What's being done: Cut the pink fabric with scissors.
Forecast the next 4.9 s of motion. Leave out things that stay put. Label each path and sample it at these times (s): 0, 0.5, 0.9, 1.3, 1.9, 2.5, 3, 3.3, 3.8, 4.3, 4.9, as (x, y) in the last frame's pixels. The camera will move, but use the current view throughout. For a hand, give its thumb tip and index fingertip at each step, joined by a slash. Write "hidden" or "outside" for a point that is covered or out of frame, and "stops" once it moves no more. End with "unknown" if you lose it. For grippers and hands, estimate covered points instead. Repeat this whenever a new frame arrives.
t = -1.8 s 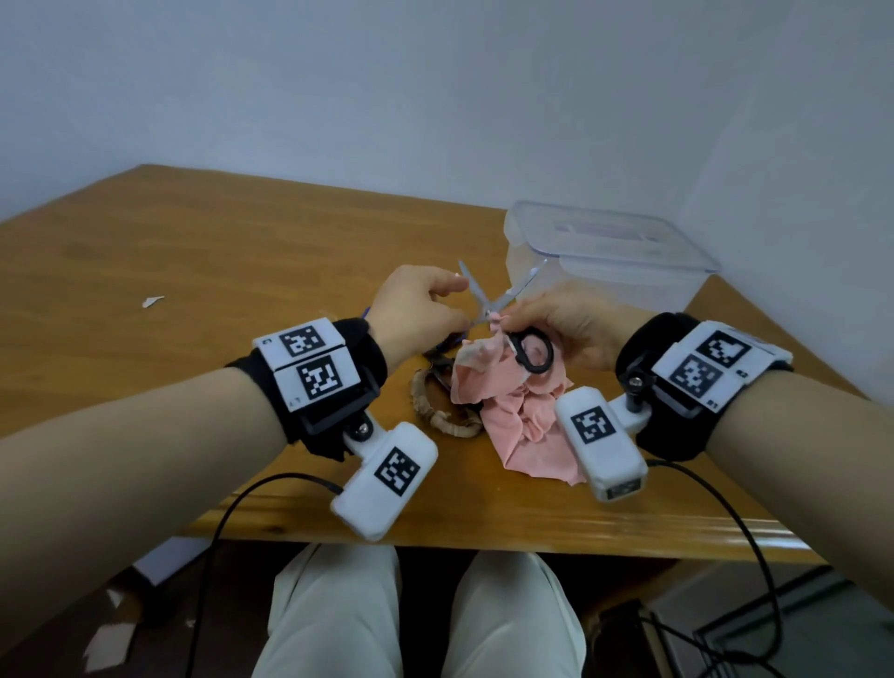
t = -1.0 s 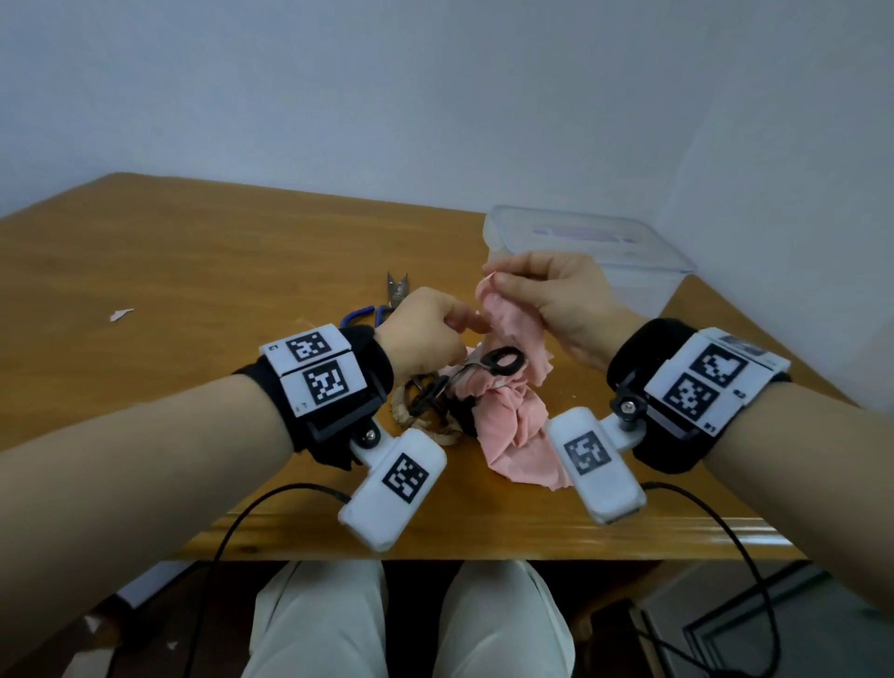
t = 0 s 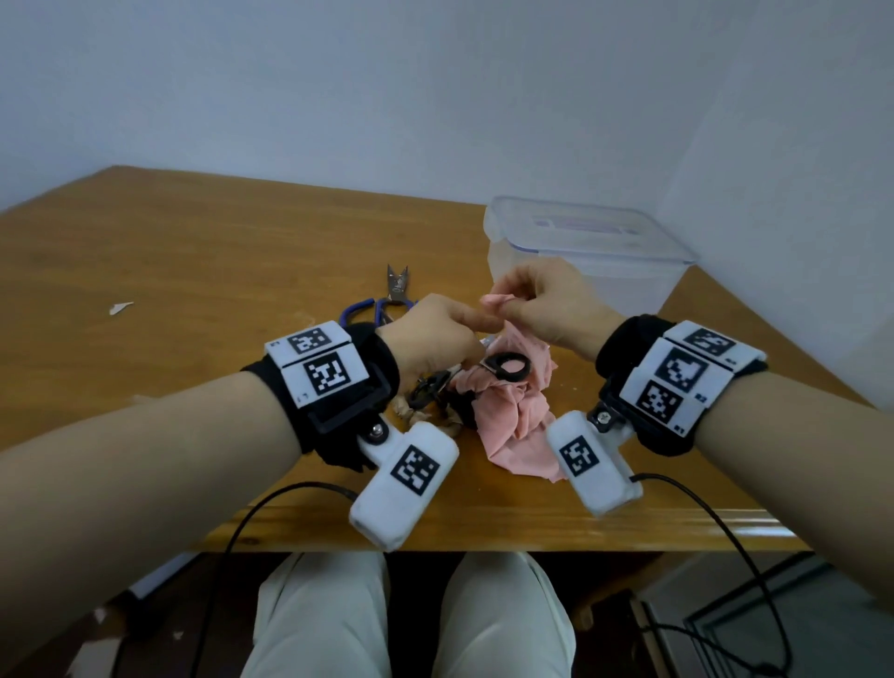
black-handled scissors: (472, 362) (473, 364) (475, 327) (463, 315) (471, 312) (475, 318) (476, 318) (472, 310) (473, 318) (470, 321) (477, 331)
pink fabric: (514, 396) (517, 411) (518, 399) (522, 372) (508, 382) (506, 390) (501, 385) (498, 379) (498, 386) (500, 393) (513, 388)
left hand: (467, 358)/(500, 329) (456, 394)/(444, 386) (475, 334)/(457, 348) (467, 319)/(458, 336) (484, 317)/(458, 345) (485, 327)/(464, 353) (484, 316)/(465, 341) (484, 310)/(462, 337) (487, 320)/(464, 342) (488, 332)/(464, 354) (498, 342)/(474, 363)
right hand: (481, 299)/(488, 304) (495, 377)/(522, 369) (503, 350)/(500, 332) (531, 267)/(537, 283) (518, 316)/(495, 294) (469, 315)/(466, 310) (469, 303)/(471, 301) (467, 289)/(464, 294) (464, 299)/(467, 299) (470, 302)/(469, 306) (502, 284)/(502, 296)

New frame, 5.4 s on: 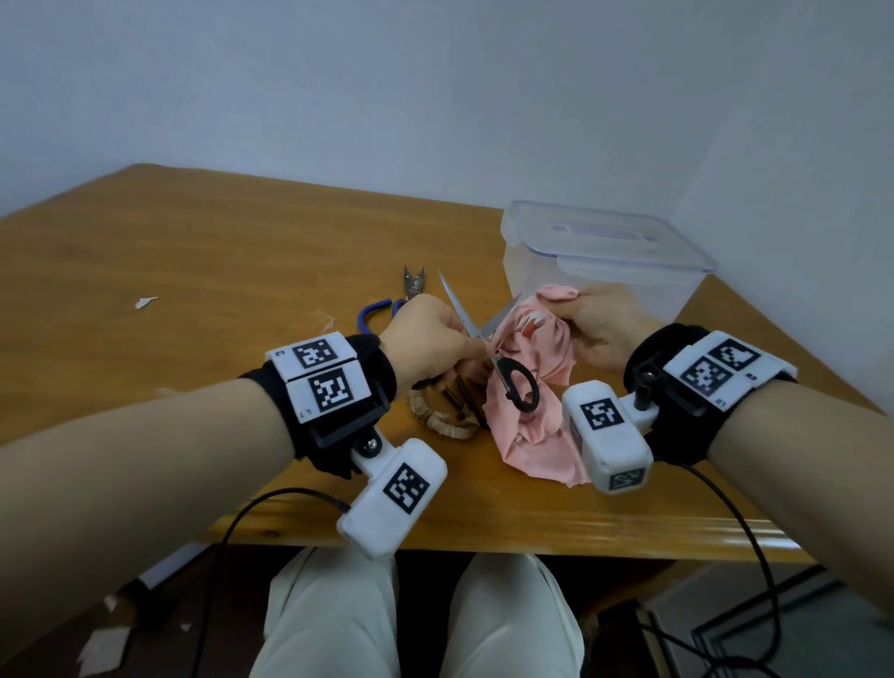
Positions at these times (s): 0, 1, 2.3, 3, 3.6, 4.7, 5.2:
black-handled scissors: (481, 337) (494, 324) stops
pink fabric: (534, 391) (521, 402) (516, 398) stops
left hand: (496, 347)/(471, 370) (503, 337)/(486, 359) (488, 329)/(481, 355) stops
right hand: (533, 298)/(535, 295) (483, 308)/(489, 336) (489, 329)/(491, 312) (487, 328)/(488, 317) (486, 332)/(485, 329) (485, 320)/(486, 326) (491, 327)/(489, 333)

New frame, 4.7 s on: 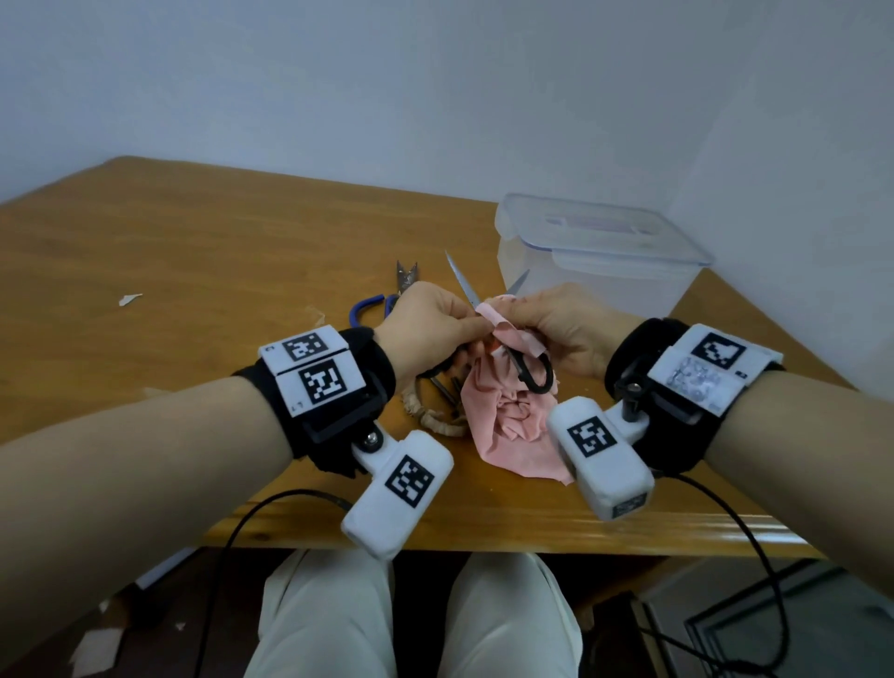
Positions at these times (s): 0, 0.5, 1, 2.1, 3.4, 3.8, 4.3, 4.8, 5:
black-handled scissors: (489, 317) (485, 322) (483, 330) (490, 334) (487, 334) (489, 335) (490, 335) (491, 342) (492, 344)
left hand: (485, 323)/(475, 351) (483, 324)/(473, 352) (485, 331)/(473, 361) (493, 342)/(474, 363) (490, 346)/(472, 366) (495, 344)/(475, 367) (496, 346)/(477, 368) (493, 354)/(479, 372) (488, 354)/(476, 375)
right hand: (479, 316)/(480, 322) (485, 323)/(484, 329) (485, 329)/(496, 311) (494, 315)/(503, 313) (487, 337)/(493, 339) (499, 324)/(509, 309) (495, 321)/(501, 311) (509, 321)/(524, 306) (510, 320)/(527, 303)

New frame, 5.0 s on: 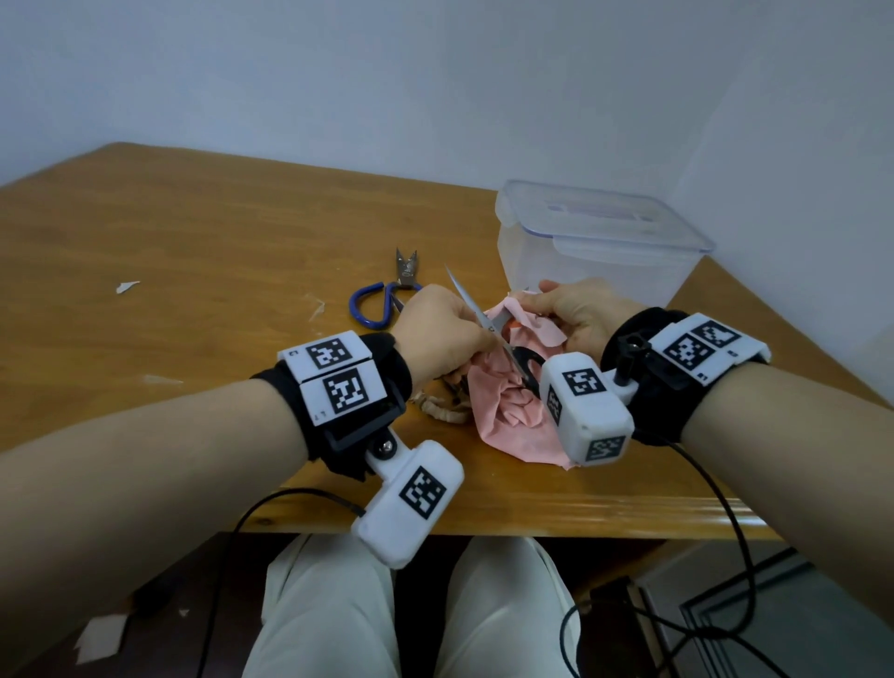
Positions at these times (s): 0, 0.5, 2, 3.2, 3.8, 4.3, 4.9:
black-handled scissors: (493, 330) (476, 319) (496, 322) (490, 311) (492, 313) (489, 317) (492, 324)
pink fabric: (514, 386) (531, 378) (518, 395) (514, 385) stops
left hand: (490, 341)/(478, 361) (481, 332)/(464, 351) (510, 334)/(488, 353) (499, 321)/(477, 343) (500, 325)/(480, 346) (499, 332)/(480, 353) (503, 339)/(484, 356)
right hand: (511, 307)/(528, 289) (532, 299)/(529, 312) (489, 325)/(496, 325) (490, 303)/(495, 301) (491, 301)/(496, 297) (481, 309)/(493, 305) (490, 311)/(502, 305)

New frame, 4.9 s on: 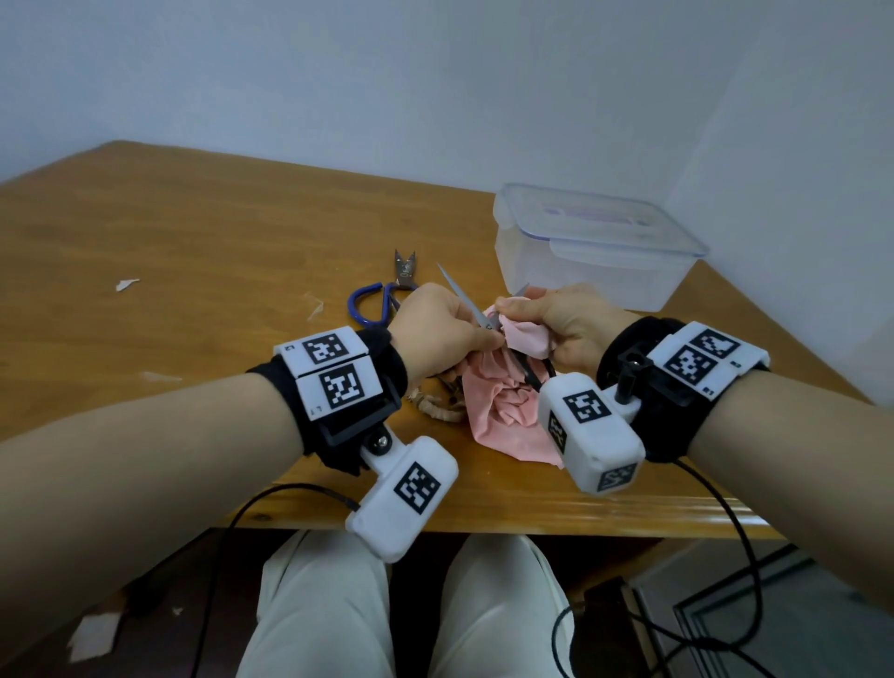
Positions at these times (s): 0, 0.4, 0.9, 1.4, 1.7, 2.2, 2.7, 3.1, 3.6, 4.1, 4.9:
black-handled scissors: (489, 324) (489, 324) (492, 324) (481, 320) (479, 318) (486, 316) (485, 319) (480, 314) (474, 315) (480, 297) (486, 301)
pink fabric: (508, 389) (509, 389) (515, 388) (530, 384) (527, 386) (530, 380) (529, 380) (526, 389) (526, 393) (557, 325) (555, 340)
left hand: (499, 339)/(481, 356) (500, 337)/(480, 357) (501, 335)/(479, 356) (492, 330)/(472, 353) (491, 327)/(473, 352) (498, 325)/(480, 350) (495, 328)/(478, 348) (489, 322)/(472, 344) (482, 323)/(467, 343) (493, 309)/(476, 329) (498, 314)/(478, 333)
right hand: (487, 312)/(498, 306) (491, 305)/(503, 303) (503, 297)/(510, 307) (547, 286)/(543, 303) (543, 318)/(532, 313) (534, 286)/(553, 305) (581, 293)/(578, 292) (576, 266)/(583, 275) (515, 351)/(536, 362) (561, 239)/(578, 258) (558, 256)/(575, 271)

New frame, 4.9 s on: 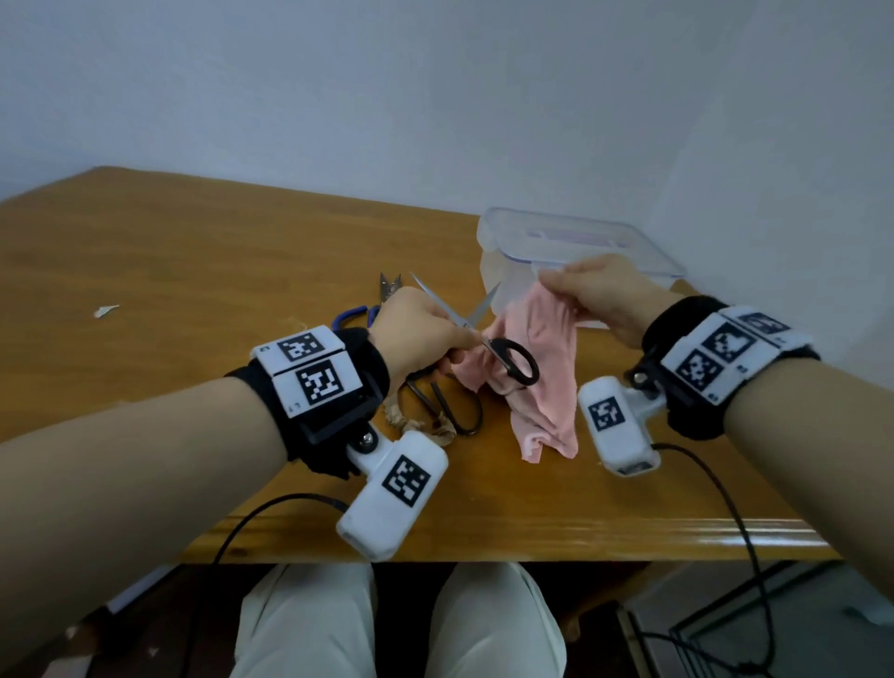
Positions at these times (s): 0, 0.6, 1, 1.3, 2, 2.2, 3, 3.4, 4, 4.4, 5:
black-handled scissors: (468, 326) (475, 327) (480, 335) (471, 333) (475, 341) (471, 339) (465, 352) (463, 350) (468, 357) stops
pink fabric: (536, 363) (521, 380) (513, 387) (511, 387) (508, 387) (508, 385) (502, 400) stops
left hand: (480, 337)/(460, 357) (487, 335)/(464, 363) (487, 346)/(470, 367) (480, 340)/(467, 364) (485, 348)/(468, 371) (482, 348)/(463, 368) (478, 366)/(458, 385) (475, 360)/(453, 383) (476, 365)/(454, 387) (480, 360)/(457, 385) (486, 367)/(458, 389)
right hand: (539, 279)/(555, 294) (515, 341)/(494, 328) (480, 336)/(461, 333) (464, 326)/(454, 330) (469, 327)/(464, 332) (473, 333)/(466, 332) (469, 354)/(450, 348) (474, 324)/(461, 345) (467, 350)/(457, 354) (470, 343)/(462, 341) (478, 353)/(469, 351)

